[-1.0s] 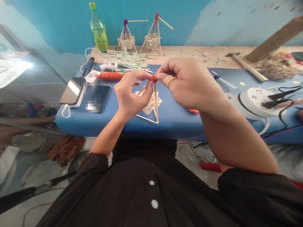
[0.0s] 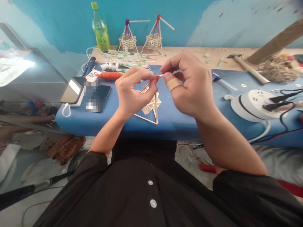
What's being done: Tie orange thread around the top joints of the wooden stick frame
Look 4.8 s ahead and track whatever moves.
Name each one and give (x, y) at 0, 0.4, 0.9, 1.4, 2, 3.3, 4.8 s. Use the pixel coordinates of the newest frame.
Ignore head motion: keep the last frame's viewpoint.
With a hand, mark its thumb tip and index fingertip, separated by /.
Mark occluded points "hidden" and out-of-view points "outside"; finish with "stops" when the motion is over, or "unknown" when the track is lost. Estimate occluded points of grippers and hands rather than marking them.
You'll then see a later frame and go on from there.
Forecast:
right hand: (159, 75)/(159, 76) (156, 82)/(155, 79) (158, 79)/(154, 81) (158, 82)/(155, 85) (159, 84)/(158, 87) (151, 82)/(155, 75) (153, 78)/(155, 80)

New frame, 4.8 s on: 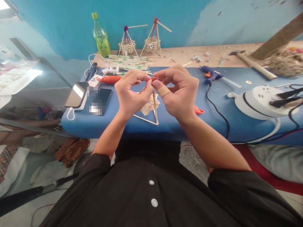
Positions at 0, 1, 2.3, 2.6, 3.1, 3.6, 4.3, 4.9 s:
left hand: (149, 81)/(151, 82) (149, 79)/(150, 82) (156, 78)/(152, 84) (155, 78)/(152, 84) (151, 80)/(152, 84) (153, 80)/(158, 83) (151, 77)/(151, 83) (152, 78)/(152, 83)
right hand: (150, 80)/(153, 82) (154, 75)/(154, 84) (155, 77)/(156, 79) (157, 78)/(157, 74) (158, 77)/(150, 82) (154, 79)/(156, 78) (155, 82)/(152, 81) (155, 80)/(152, 78)

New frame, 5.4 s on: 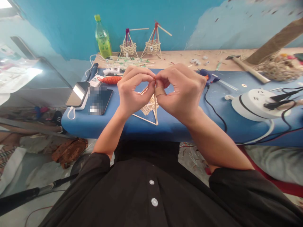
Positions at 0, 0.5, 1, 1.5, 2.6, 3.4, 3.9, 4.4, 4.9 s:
right hand: (156, 84)/(153, 86) (156, 87)/(157, 86) (152, 85)/(159, 86) (155, 83)/(158, 84) (156, 83)/(160, 83) (155, 85)/(159, 84) (154, 88)/(160, 85) (160, 83)/(158, 86) (160, 82)/(157, 85)

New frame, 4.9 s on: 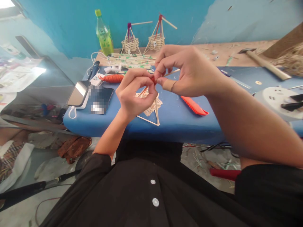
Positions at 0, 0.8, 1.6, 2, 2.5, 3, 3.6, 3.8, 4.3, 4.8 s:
left hand: (151, 82)/(152, 84) (154, 83)/(156, 84) (155, 80)/(148, 84) (155, 84)/(149, 78) (153, 80)/(154, 83) (148, 84)/(151, 86) (148, 86)/(149, 88) (148, 86)/(148, 87) (149, 107)/(138, 86) (158, 114)/(147, 92)
right hand: (161, 80)/(158, 84) (161, 81)/(157, 84) (158, 83)/(160, 81) (159, 80)/(159, 81) (158, 81)/(160, 81) (157, 84)/(163, 81) (159, 81)/(159, 80) (158, 80)/(158, 80) (174, 91)/(173, 84) (150, 111)/(152, 96)

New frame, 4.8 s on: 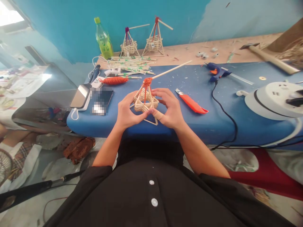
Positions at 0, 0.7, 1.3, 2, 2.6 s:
left hand: (155, 114)/(144, 93) (145, 90)/(144, 78) (147, 74)/(147, 79) (148, 78)/(143, 83) (137, 98)/(132, 84)
right hand: (146, 111)/(149, 96) (153, 87)/(155, 87) (147, 89)/(148, 90) (146, 90)/(151, 94) (174, 85)/(168, 81)

